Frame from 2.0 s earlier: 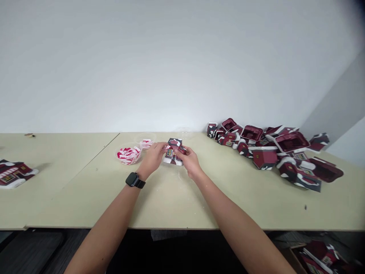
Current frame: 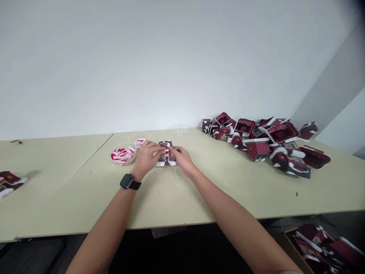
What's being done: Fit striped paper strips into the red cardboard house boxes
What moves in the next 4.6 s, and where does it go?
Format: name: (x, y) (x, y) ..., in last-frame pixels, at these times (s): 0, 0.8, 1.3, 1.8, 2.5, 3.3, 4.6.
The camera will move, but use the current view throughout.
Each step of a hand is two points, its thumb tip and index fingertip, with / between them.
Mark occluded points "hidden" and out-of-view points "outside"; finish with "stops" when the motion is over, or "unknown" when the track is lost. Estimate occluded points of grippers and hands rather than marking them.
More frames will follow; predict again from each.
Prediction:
red cardboard house box: (166, 154) (167, 154) (166, 155) (166, 155) (167, 152) (167, 150) (168, 146)
left hand: (164, 150)/(166, 151) (163, 151)/(161, 144) (166, 152)/(166, 146) (167, 152)/(166, 148) (167, 151)/(165, 148) (161, 146)/(158, 153) (164, 145)/(161, 157)
right hand: (169, 146)/(168, 149) (165, 151)/(171, 148) (165, 151)/(169, 148) (166, 150)/(169, 149) (166, 150)/(171, 145) (164, 152)/(171, 143) (167, 150)/(172, 139)

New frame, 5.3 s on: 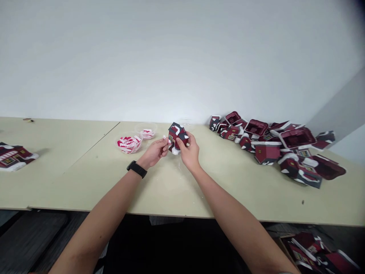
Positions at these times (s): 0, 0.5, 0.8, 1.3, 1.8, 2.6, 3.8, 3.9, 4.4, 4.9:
red cardboard house box: (178, 137) (176, 138) (175, 138) (175, 139) (175, 140) (172, 148) stops
red and white striped paper strip: (165, 137) (168, 140) (168, 140) (169, 142) (169, 141) (169, 147) (168, 145) (168, 146) (169, 150) (169, 150)
left hand: (170, 138)/(167, 145) (171, 140)/(167, 147) (171, 140)/(167, 147) (172, 140)/(167, 148) (173, 140)/(169, 150) (174, 146)/(172, 143) (169, 144)/(171, 145) (170, 145)/(171, 144) (171, 150)/(172, 144) (172, 151)/(172, 144)
right hand: (178, 138)/(183, 132) (175, 140)/(181, 132) (175, 140)/(181, 132) (175, 141)/(180, 131) (176, 141)/(180, 133) (173, 144)/(175, 140) (170, 144)/(175, 141) (170, 145)/(176, 141) (170, 150)/(176, 140) (171, 151)/(176, 141)

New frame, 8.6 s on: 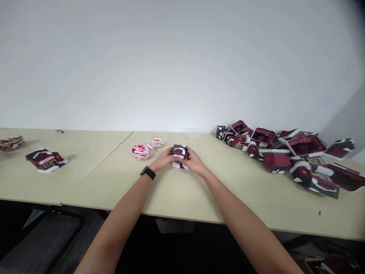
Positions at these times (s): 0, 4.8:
left hand: (181, 158)/(181, 150) (183, 153)/(182, 142)

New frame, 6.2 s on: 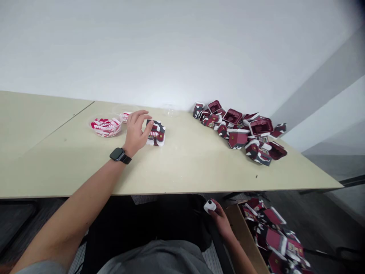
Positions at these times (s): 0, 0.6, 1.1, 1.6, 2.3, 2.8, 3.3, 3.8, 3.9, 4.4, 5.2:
small white gadget with a dark round button: (210, 205) (191, 205) (165, 213) (163, 208) (163, 209) (161, 211) (159, 212) (158, 216) (157, 210) hidden hidden
left hand: (152, 122)/(152, 121) (179, 192)/(171, 201) (165, 217)/(161, 218) (163, 214)/(161, 214) (163, 219)/(162, 215) (163, 219)/(162, 216) (162, 217)/(160, 216) (156, 221)/(157, 215) (150, 208)/(150, 205) (140, 198)/(139, 201) (158, 127)/(148, 111)
right hand: (209, 207)/(210, 202) (193, 205)/(192, 207) (165, 209)/(162, 209) (166, 202)/(165, 203) (168, 202)/(168, 205) (166, 204)/(165, 205) (163, 207)/(163, 204) (157, 213)/(157, 210) (155, 209)/(156, 207) (150, 231)/(148, 226) (157, 135)/(161, 113)

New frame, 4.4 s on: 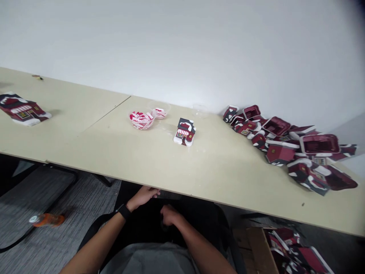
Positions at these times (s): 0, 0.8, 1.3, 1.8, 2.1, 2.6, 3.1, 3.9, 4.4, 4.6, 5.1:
left hand: (161, 191)/(159, 193) (192, 125)/(184, 108) (186, 137)/(179, 115) (185, 134)/(175, 131) (186, 135)/(176, 133) (185, 133)/(176, 133) (183, 122)/(176, 132) (182, 124)/(177, 133) (181, 125)/(177, 133) (181, 124)/(176, 134) (182, 121)/(177, 129)
right hand: (165, 224)/(164, 220) (191, 133)/(197, 111) (185, 136)/(187, 125) (183, 136)/(187, 127) (183, 136)/(187, 127) (184, 136)/(187, 127) (183, 132)/(189, 124) stops

